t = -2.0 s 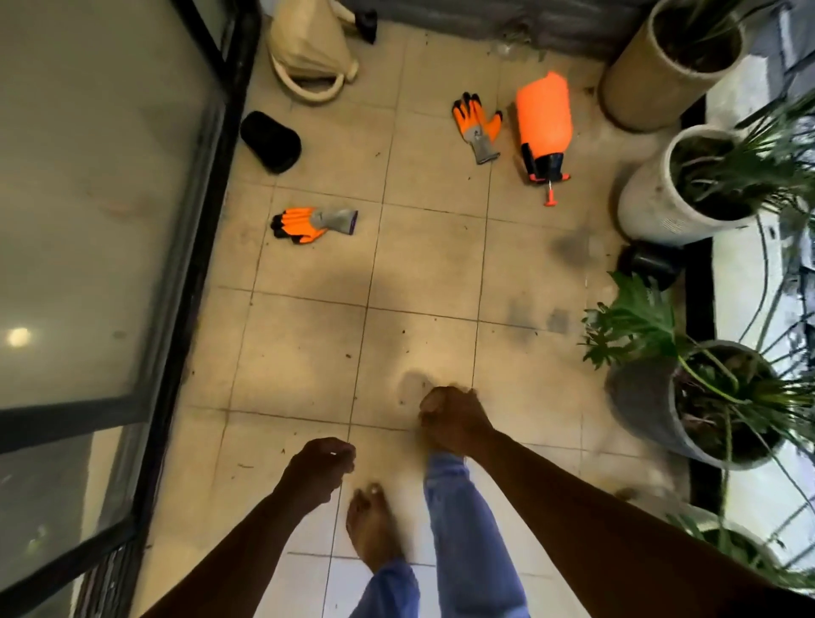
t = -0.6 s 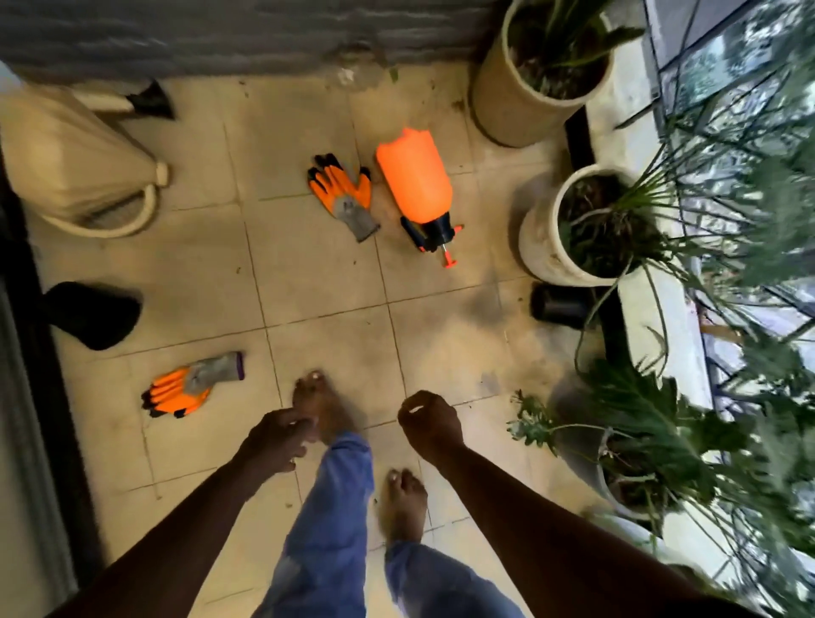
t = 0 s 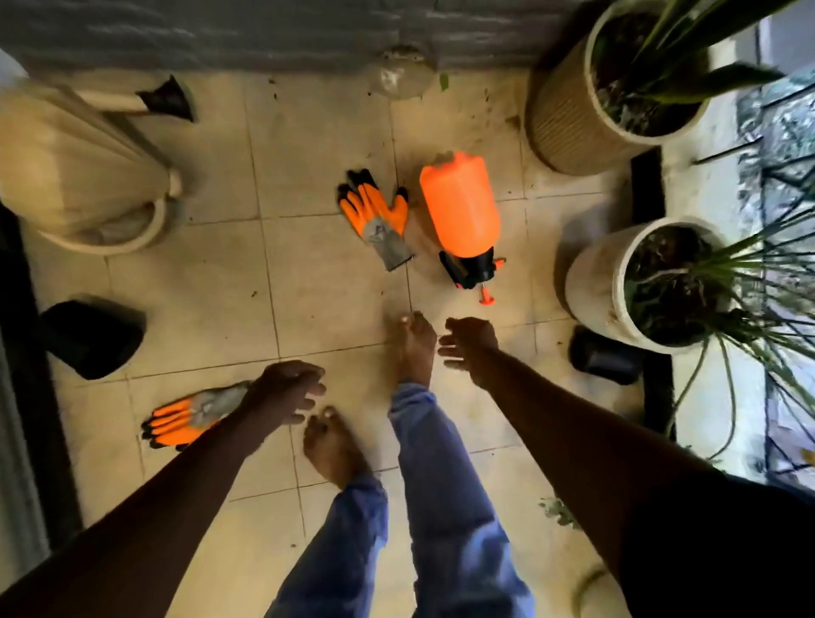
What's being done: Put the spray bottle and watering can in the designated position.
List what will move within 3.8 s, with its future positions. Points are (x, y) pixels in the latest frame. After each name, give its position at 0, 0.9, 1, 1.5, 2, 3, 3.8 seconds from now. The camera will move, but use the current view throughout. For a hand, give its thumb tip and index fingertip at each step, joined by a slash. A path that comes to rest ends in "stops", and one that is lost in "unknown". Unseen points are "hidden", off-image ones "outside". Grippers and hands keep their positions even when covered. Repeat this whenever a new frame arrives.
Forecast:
orange spray bottle: (462, 217) (468, 222) (459, 235) (380, 256) (196, 273) (137, 333) (112, 366)
beige watering can: (79, 163) (79, 163) (79, 163) (79, 163) (79, 163) (79, 178) (333, 271)
left hand: (317, 371)/(325, 375) (419, 314)/(411, 268) (424, 316)/(425, 266) (364, 315)/(365, 307) (189, 269)/(182, 256) (139, 347)/(145, 353) (120, 380)/(178, 398)
right hand: (442, 319)/(440, 333) (470, 263)/(468, 273) (459, 268)/(469, 273) (371, 275)/(398, 278) (246, 209)/(232, 201) (161, 231)/(153, 226) (383, 286)/(383, 290)

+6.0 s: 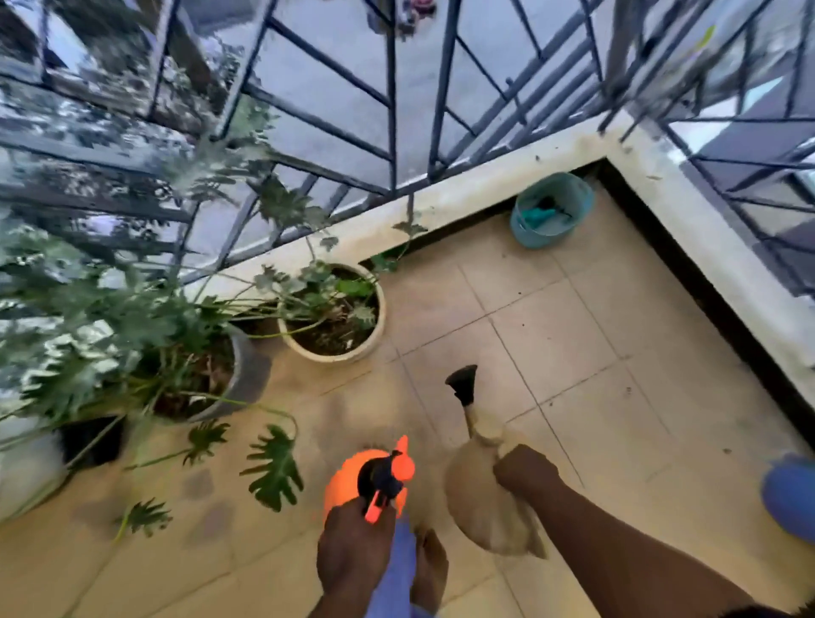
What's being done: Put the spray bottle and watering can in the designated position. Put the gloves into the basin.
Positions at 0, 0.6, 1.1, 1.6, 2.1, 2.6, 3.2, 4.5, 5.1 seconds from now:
orange spray bottle: (368, 483) (426, 328) (432, 267) stops
beige watering can: (490, 491) (502, 322) (498, 241) (491, 233) (489, 241) (489, 237) (483, 256) stops
left hand: (394, 492)/(391, 495) (445, 305)/(434, 342) (450, 259)/(449, 278) (451, 246)/(447, 271) (452, 247)/(454, 267) (466, 273)/(454, 281) (420, 398)/(421, 409) unknown
right hand: (499, 473)/(503, 470) (521, 344)/(532, 345) (504, 270)/(508, 268) (501, 253)/(506, 250) (503, 255)/(507, 253) (506, 250)/(511, 249) (417, 337)/(433, 333) outside outside

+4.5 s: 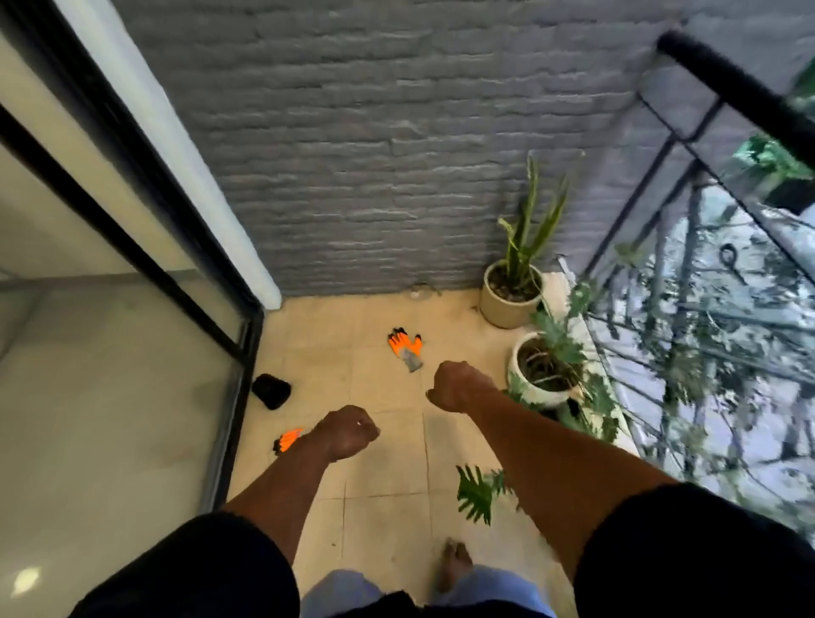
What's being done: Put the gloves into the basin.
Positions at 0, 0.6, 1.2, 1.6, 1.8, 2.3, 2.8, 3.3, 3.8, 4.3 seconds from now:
left hand: (377, 432)/(374, 436) (348, 377)/(339, 381) (402, 339)/(401, 343) (465, 388)/(459, 391) (492, 424)/(486, 426) (473, 402)/(466, 405) (402, 315)/(399, 318) (373, 323)/(372, 325) (383, 370)/(384, 379) (376, 394)/(380, 398)
right hand: (433, 393)/(440, 377) (401, 348)/(413, 351) (475, 355)/(481, 359) (522, 421)/(529, 426) (549, 471)/(559, 474) (532, 442)/(538, 448) (459, 321)/(468, 326) (422, 317)/(424, 319) (404, 353)/(403, 350) (401, 362)/(401, 362)

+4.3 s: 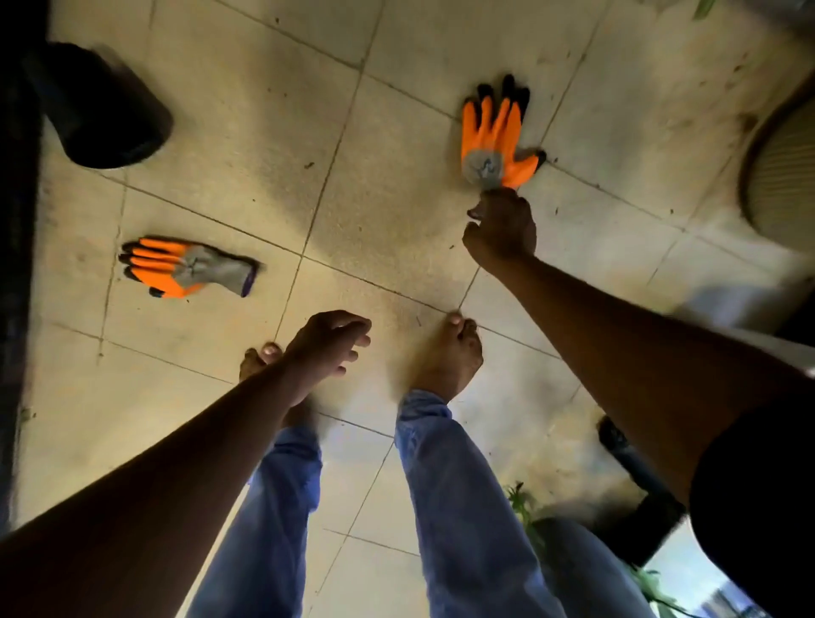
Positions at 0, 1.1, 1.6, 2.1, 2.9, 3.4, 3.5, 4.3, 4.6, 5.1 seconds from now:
orange and grey glove: (494, 147) (133, 394) (103, 408) hidden hidden hidden hidden hidden hidden hidden
orange and grey glove: (186, 268) (173, 265) (151, 314) hidden hidden hidden hidden hidden hidden outside
left hand: (367, 319)/(373, 324) (132, 397)/(143, 383) (103, 419)/(115, 399) unknown
right hand: (474, 228)/(474, 219) (200, 306)/(184, 284) (103, 332)/(125, 317) unknown

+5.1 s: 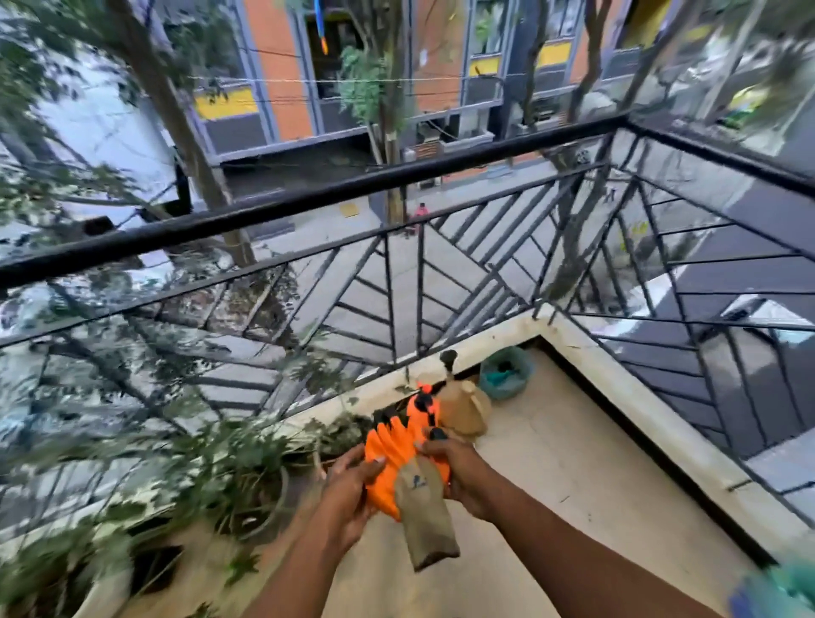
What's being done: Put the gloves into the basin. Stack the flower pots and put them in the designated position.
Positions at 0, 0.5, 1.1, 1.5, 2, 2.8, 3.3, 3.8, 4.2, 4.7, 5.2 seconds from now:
orange and grey glove: (400, 484) (524, 415) (582, 340) (578, 334) (547, 371) (509, 377) (509, 378) (520, 355) (520, 355) hidden hidden
orange and grey glove: (411, 484) (533, 418) (590, 346) (583, 338) (550, 372) (509, 378) (511, 378) (521, 354) (521, 354) hidden hidden
left hand: (388, 468)/(382, 451) (526, 374)/(514, 374) (586, 315)/(580, 319) (578, 314)/(577, 319) (551, 363)/(534, 352) (506, 383)/(502, 369) (516, 385)/(509, 379) (534, 373)/(531, 380) (554, 404)/(553, 407) outside outside
right hand: (412, 451)/(412, 442) (549, 381)/(558, 382) (611, 311)/(616, 302) (592, 315)/(579, 308) (555, 363)/(546, 353) (518, 374)/(514, 366) (520, 378)/(517, 377) (540, 342)/(534, 344) (545, 359)/(555, 359) (474, 476)/(477, 470) (376, 551)/(383, 538)

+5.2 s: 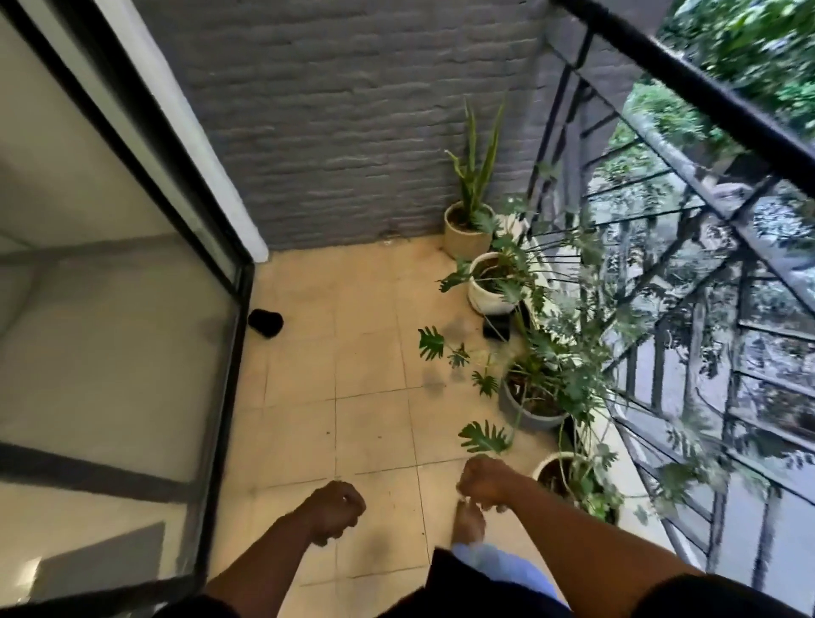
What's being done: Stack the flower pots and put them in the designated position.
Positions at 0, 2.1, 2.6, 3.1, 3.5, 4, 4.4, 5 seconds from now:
small black flower pot: (497, 327) hidden (491, 351) (388, 315) (339, 331) (296, 352) (310, 361) (330, 366)
small black flower pot: (265, 322) (265, 322) (265, 322) (265, 322) (265, 322) (265, 322) (259, 325) (270, 345)

